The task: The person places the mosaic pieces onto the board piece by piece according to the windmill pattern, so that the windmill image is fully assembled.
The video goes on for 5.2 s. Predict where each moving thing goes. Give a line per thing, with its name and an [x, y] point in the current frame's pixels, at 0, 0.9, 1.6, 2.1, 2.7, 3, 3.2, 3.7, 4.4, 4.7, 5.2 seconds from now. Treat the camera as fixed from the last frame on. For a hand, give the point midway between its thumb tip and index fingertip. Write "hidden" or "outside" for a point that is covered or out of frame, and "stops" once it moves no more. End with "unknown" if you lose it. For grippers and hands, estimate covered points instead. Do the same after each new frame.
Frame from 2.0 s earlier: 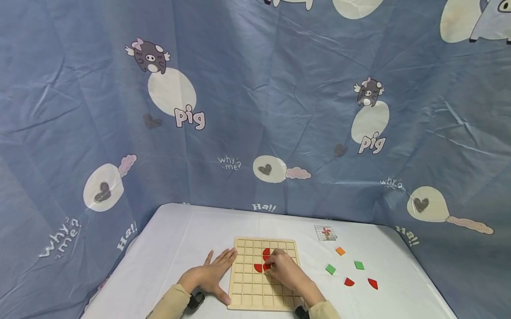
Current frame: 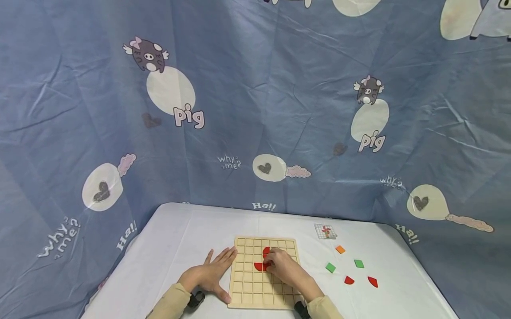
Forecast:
right hand: [259, 266] [268, 267] [309, 275] [334, 276] [346, 281] [345, 281] [342, 282] stops

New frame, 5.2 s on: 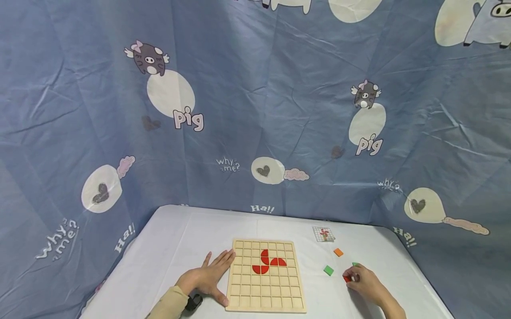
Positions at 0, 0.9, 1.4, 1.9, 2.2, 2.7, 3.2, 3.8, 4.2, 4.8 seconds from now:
red quarter-circle mosaic piece: [347, 279] [349, 278] [349, 277] [349, 274] [344, 273] [324, 271] [303, 268] [283, 266] [277, 267] [274, 268]
right hand: [340, 281] [341, 279] [342, 280] [341, 277] [336, 275] [317, 272] [295, 269] [276, 268] [270, 269] [267, 270]

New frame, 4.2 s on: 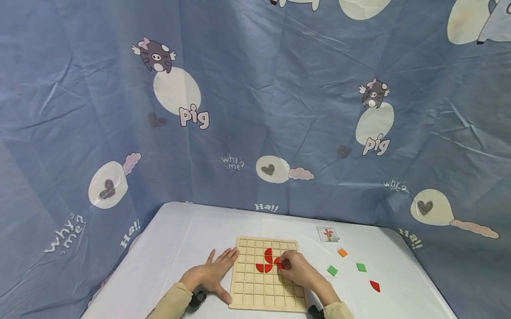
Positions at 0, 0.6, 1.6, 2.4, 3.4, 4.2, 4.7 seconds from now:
right hand: [273, 268] [271, 269] [271, 270] [271, 270] [284, 266] [318, 271] [350, 272]

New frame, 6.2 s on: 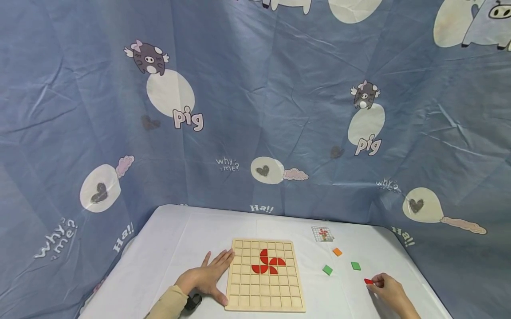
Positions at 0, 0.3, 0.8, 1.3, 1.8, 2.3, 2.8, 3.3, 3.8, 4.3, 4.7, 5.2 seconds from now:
red quarter-circle mosaic piece: [369, 281] [369, 280] [367, 282] [358, 281] [340, 280] [316, 275] [314, 273] [314, 273] [312, 274] [311, 273] [311, 272] [303, 270]
right hand: [365, 284] [363, 283] [361, 284] [353, 283] [334, 281] [310, 276] [306, 275] [308, 276] [307, 275] [305, 275] [304, 275] [296, 272]

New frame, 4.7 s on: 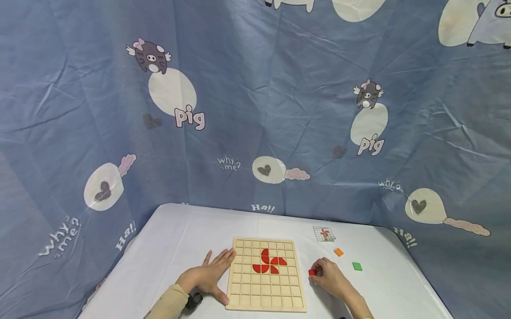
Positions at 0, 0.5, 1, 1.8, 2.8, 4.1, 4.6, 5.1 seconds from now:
red quarter-circle mosaic piece: [312, 272] [304, 270] [292, 271] [276, 276] stops
right hand: [305, 275] [297, 272] [286, 273] [269, 279] [269, 278] [295, 267] [316, 264] [320, 264]

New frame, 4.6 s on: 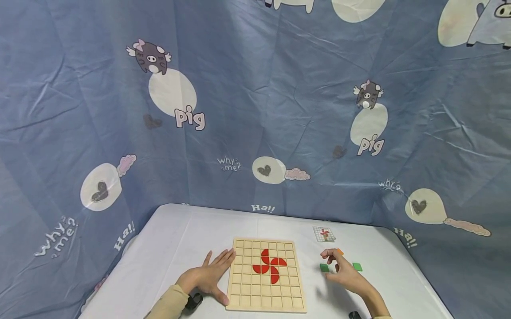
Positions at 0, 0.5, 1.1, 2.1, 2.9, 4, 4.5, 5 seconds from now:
green square mosaic piece: [324, 268] [324, 268] [324, 268] [325, 268] [319, 264] [276, 271] [267, 276] [265, 278]
right hand: [316, 265] [321, 265] [318, 267] [319, 270] [313, 266] [271, 272] [261, 278] [260, 280]

